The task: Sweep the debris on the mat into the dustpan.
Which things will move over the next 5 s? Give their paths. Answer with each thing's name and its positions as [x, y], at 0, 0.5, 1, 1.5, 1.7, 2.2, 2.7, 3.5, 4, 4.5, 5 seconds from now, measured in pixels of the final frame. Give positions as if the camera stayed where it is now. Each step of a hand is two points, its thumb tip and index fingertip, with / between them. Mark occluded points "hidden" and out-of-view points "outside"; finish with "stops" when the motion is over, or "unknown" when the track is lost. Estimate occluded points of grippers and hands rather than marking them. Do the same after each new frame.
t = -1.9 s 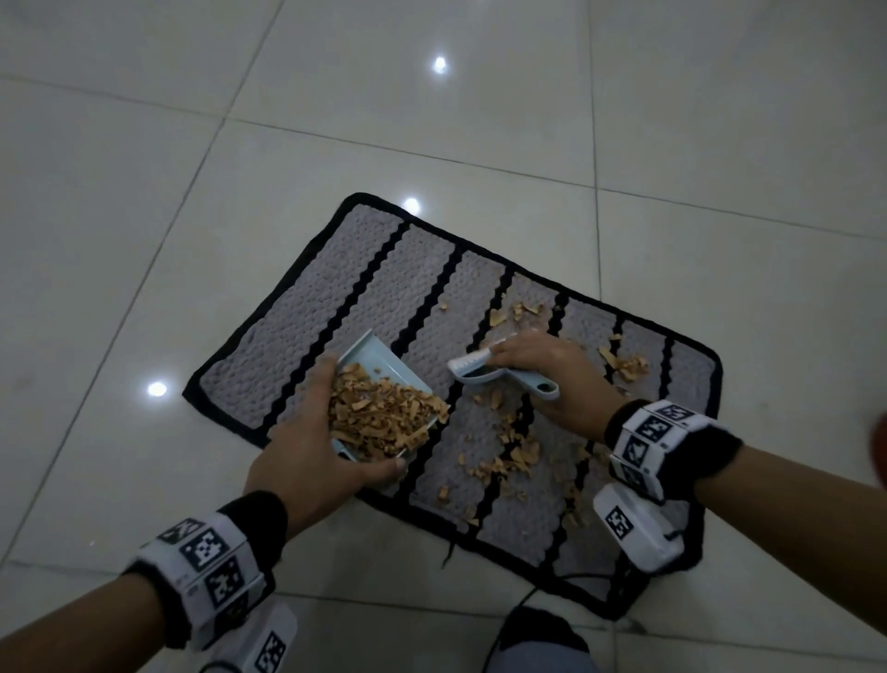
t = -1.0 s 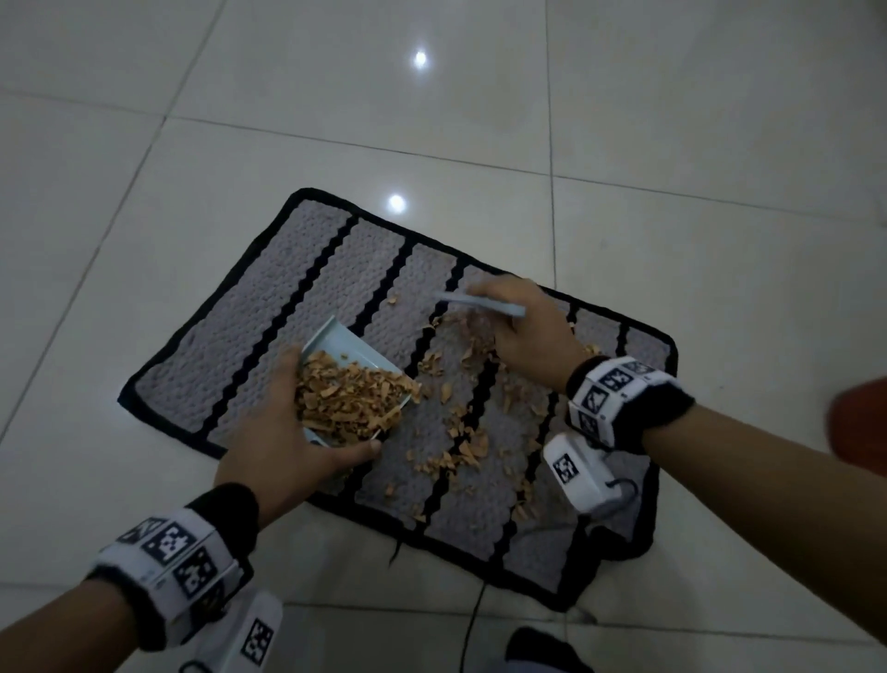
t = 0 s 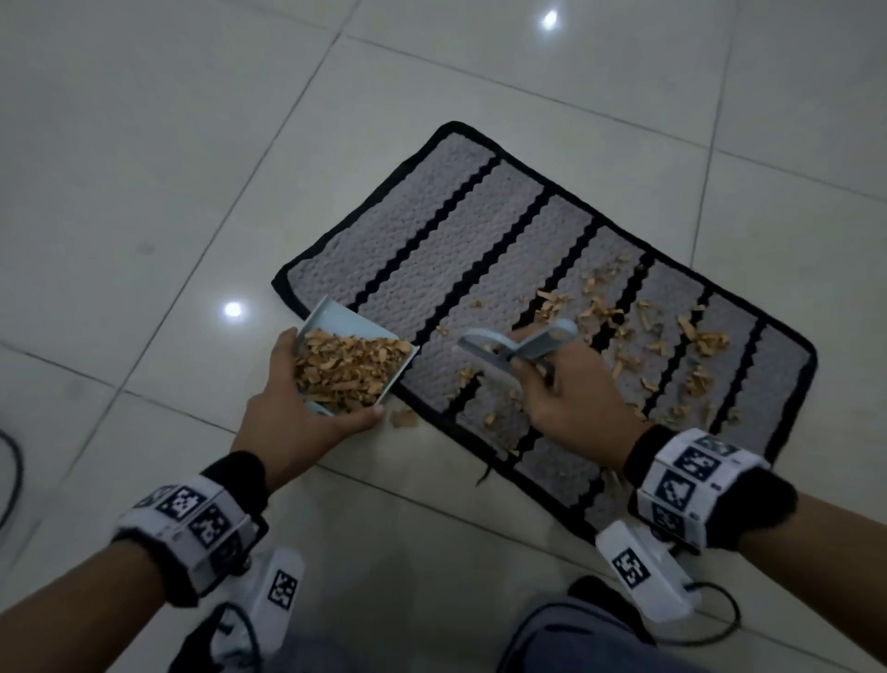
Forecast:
small light blue dustpan: [349, 361] [311, 375] [322, 390] [340, 402] [354, 404] [379, 399] [392, 383] [389, 360] [376, 357] [406, 351] [457, 360]
small blue hand brush with white bristles: [507, 348] [432, 407] [472, 354] [466, 339] [487, 329] [524, 315] [531, 330] [532, 289] [478, 249] [478, 242] [614, 297]
brown wood chip debris: [346, 369] [308, 384] [319, 401] [338, 413] [351, 415] [376, 410] [389, 393] [384, 370] [373, 366] [402, 361] [451, 370]
left hand: [385, 411]/[306, 327] [343, 428]/[264, 340] [349, 452]/[275, 351] [363, 470]/[298, 357] [375, 470]/[312, 355] [395, 463]/[342, 349] [409, 449]/[355, 336] [402, 422]/[350, 316] [394, 417]/[338, 311] [422, 417]/[370, 306] [464, 430]/[425, 311]
right hand: [512, 357]/[504, 355] [443, 415]/[442, 425] [479, 363]/[481, 373] [471, 341]/[478, 363] [493, 325]/[502, 351] [525, 314]/[528, 336] [533, 330]/[535, 358] [522, 291]/[528, 290] [462, 246]/[483, 247] [470, 245]/[482, 251] [608, 298]/[609, 301]

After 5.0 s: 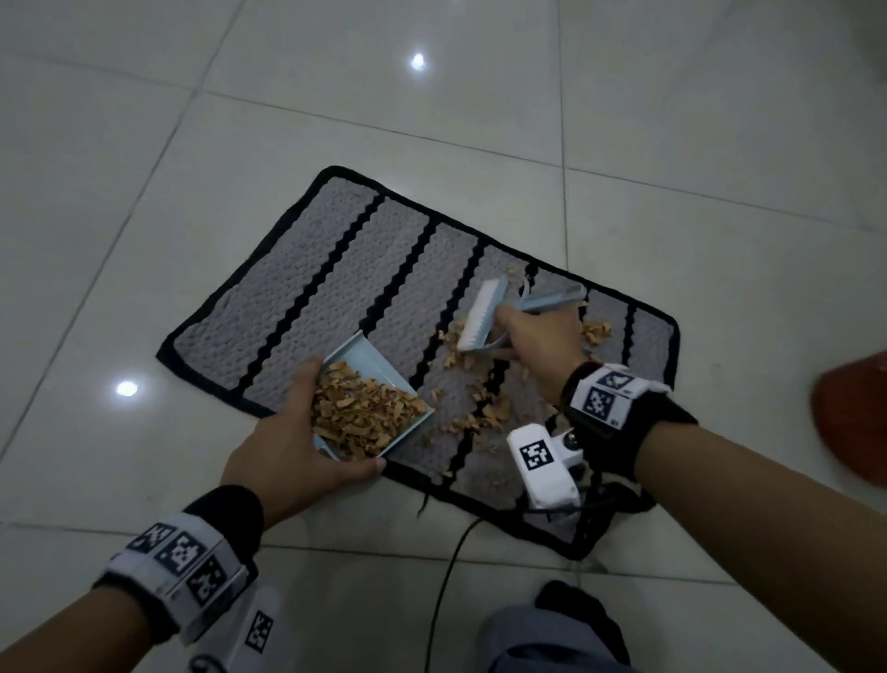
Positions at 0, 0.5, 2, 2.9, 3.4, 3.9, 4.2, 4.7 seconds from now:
small light blue dustpan: [367, 400] [377, 397] [361, 358] [366, 363] [386, 346] [393, 342] [396, 340] [413, 342]
small blue hand brush with white bristles: [503, 309] [495, 286] [470, 275] [466, 265] [531, 332] [566, 272] [507, 334] [624, 302]
brown wood chip debris: [363, 411] [373, 407] [359, 364] [364, 370] [382, 352] [389, 347] [393, 346] [410, 347]
left hand: [386, 468]/[327, 357] [397, 467]/[336, 355] [363, 421]/[347, 302] [367, 426]/[350, 309] [377, 405]/[371, 292] [376, 395]/[389, 288] [379, 395]/[395, 286] [397, 398]/[416, 289]
right hand: [498, 312]/[499, 314] [508, 297]/[498, 290] [481, 278]/[459, 274] [477, 266]/[458, 265] [537, 335]/[524, 328] [584, 283]/[572, 271] [517, 353]/[512, 326] [633, 313]/[619, 303]

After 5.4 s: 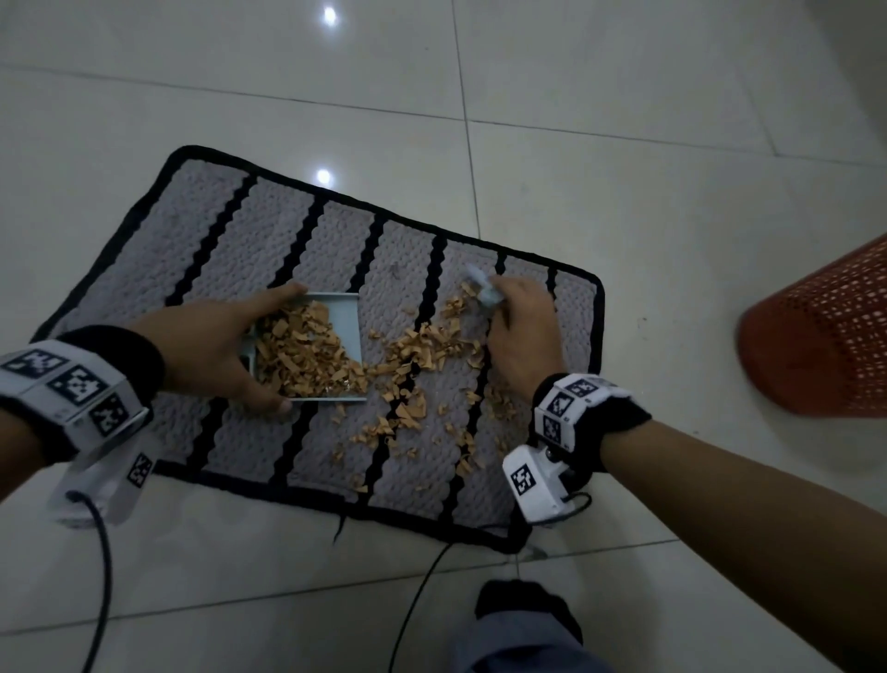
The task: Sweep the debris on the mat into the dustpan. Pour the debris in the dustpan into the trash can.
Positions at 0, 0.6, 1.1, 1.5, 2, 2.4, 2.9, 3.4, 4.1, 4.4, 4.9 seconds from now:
small light blue dustpan: [308, 348] [328, 349] [330, 353] [336, 346] [342, 341] [344, 275] [575, 118] outside outside outside outside
small blue hand brush with white bristles: [481, 286] [520, 314] [395, 304] [423, 307] [415, 299] [444, 239] [760, 49] outside outside outside outside
brown wood chip debris: [305, 354] [326, 356] [343, 355] [354, 348] [358, 341] [361, 276] [491, 151] [880, 154] outside outside [420, 401]
left hand: [291, 414]/[305, 283] [310, 411]/[330, 287] [317, 416]/[329, 294] [317, 409]/[322, 286] [325, 406]/[324, 281] [328, 352]/[320, 210] [556, 216]/[546, 20] outside outside outside outside
right hand: [500, 303]/[489, 285] [518, 329]/[517, 335] [388, 323]/[385, 323] [414, 318]/[416, 336] [403, 311]/[409, 338] [429, 248]/[430, 279] [729, 55]/[706, 112] outside outside outside outside

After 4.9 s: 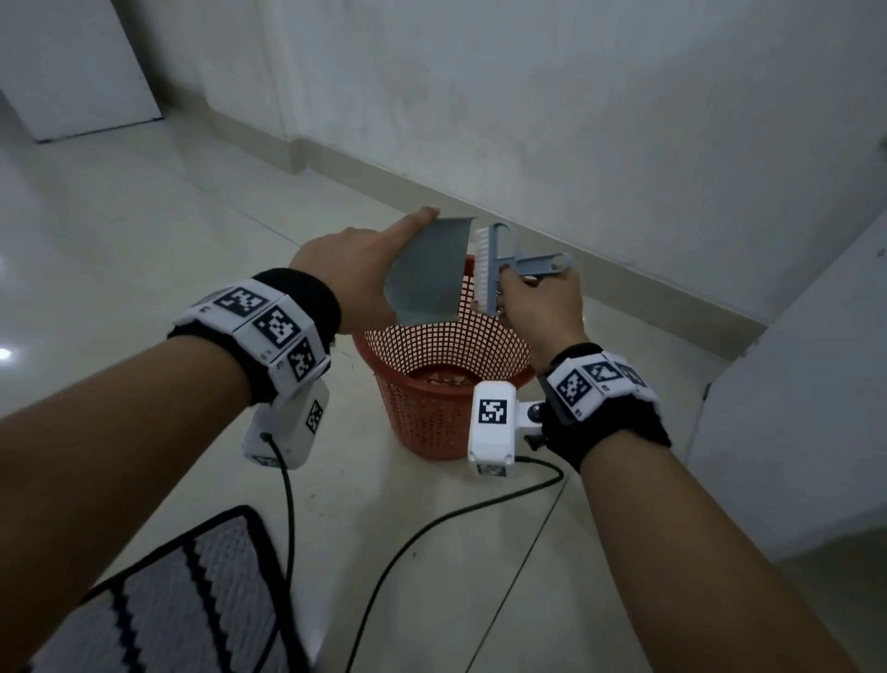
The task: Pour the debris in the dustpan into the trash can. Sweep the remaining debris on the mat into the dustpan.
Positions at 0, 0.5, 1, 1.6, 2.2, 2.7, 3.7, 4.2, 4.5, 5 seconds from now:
small light blue dustpan: [430, 271] [436, 279] [283, 289] outside outside outside outside outside outside outside
small blue hand brush with white bristles: [507, 266] [500, 275] [361, 279] outside outside outside outside outside outside outside
brown wood chip debris: [443, 377] [443, 377] [443, 377] [443, 377] [443, 377] [443, 377] [443, 377] outside outside outside
left hand: [405, 303]/[427, 201] [412, 318]/[423, 211] [274, 347]/[256, 216] outside outside outside outside outside outside outside
right hand: [496, 263]/[496, 283] [489, 284]/[485, 277] [361, 293]/[352, 284] outside outside outside outside outside outside outside

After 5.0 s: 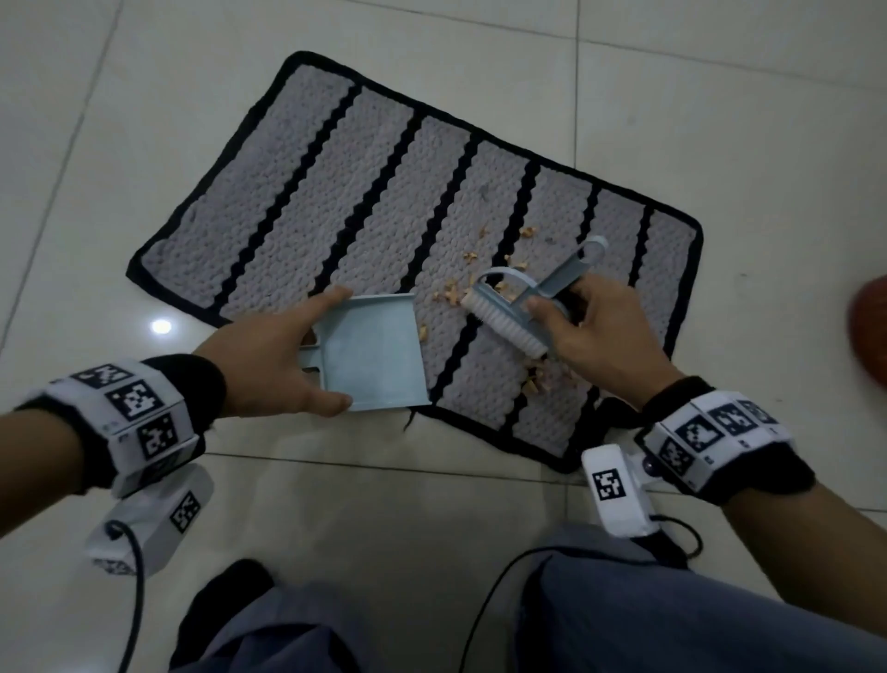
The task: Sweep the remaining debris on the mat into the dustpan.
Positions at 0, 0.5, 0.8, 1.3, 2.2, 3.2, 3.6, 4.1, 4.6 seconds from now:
small light blue dustpan: [373, 352] [394, 355] [385, 358] [376, 360] [377, 365] [380, 365] [410, 371] [451, 401] [446, 406]
small blue hand brush with white bristles: [521, 305] [539, 337] [534, 372] [515, 345] [515, 327] [493, 306] [548, 352] [615, 332] [579, 312]
brown wood chip debris: [485, 284] [499, 299] [499, 299] [499, 299] [499, 299] [497, 284] [520, 289] stops
left hand: [351, 407]/[345, 284] [374, 411]/[367, 290] [365, 411]/[359, 289] [357, 419]/[353, 294] [359, 421]/[356, 299] [360, 420]/[357, 299] [386, 424]/[389, 300] [427, 452]/[441, 328] [425, 450]/[444, 329]
right hand: [530, 296]/[532, 308] [548, 325]/[563, 337] [539, 356]/[560, 372] [523, 334]/[531, 347] [526, 327]/[535, 337] [510, 312]/[508, 306] [555, 344]/[562, 353] [622, 324]/[623, 330] [592, 305]/[588, 312]

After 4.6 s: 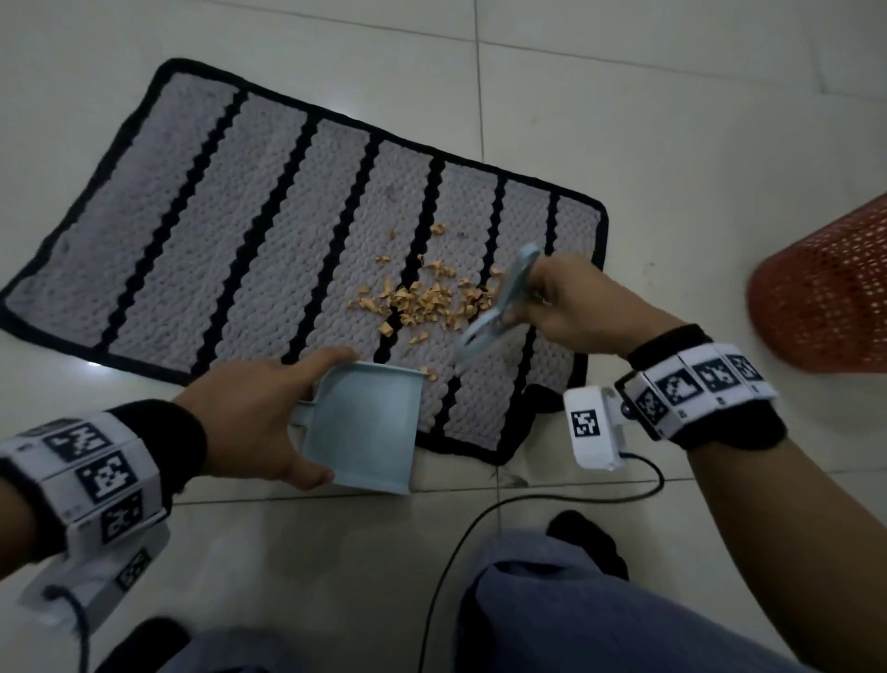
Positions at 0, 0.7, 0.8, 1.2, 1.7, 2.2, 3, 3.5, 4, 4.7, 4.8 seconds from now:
small light blue dustpan: [363, 426] [357, 408] [361, 403] [370, 387] [314, 298] [284, 265] [278, 301] [294, 307] [235, 322] [236, 378] [238, 372]
small blue hand brush with white bristles: [495, 315] [458, 335] [452, 314] [567, 258] [436, 293] [435, 209] [397, 301] [440, 376] [403, 300] [380, 294] [337, 305]
brown wood chip debris: [427, 301] [427, 301] [427, 301] [427, 301] [405, 298] [419, 301] [399, 318] [413, 300] [400, 259] [364, 282] [364, 282]
left hand: [342, 476]/[357, 346] [330, 468]/[338, 338] [332, 469]/[341, 335] [348, 469]/[344, 322] [307, 390]/[269, 248] [279, 341]/[242, 213] [263, 369]/[254, 245] [276, 372]/[267, 248] [228, 395]/[194, 268] [225, 448]/[191, 317] [229, 442]/[194, 313]
right hand: [507, 307]/[503, 315] [470, 322]/[466, 330] [463, 305]/[465, 313] [573, 259]/[567, 258] [450, 312]/[448, 271] [454, 217]/[444, 193] [413, 311]/[397, 297] [462, 370]/[441, 378] [416, 300]/[405, 282] [386, 299]/[392, 311] [346, 311]/[359, 327]

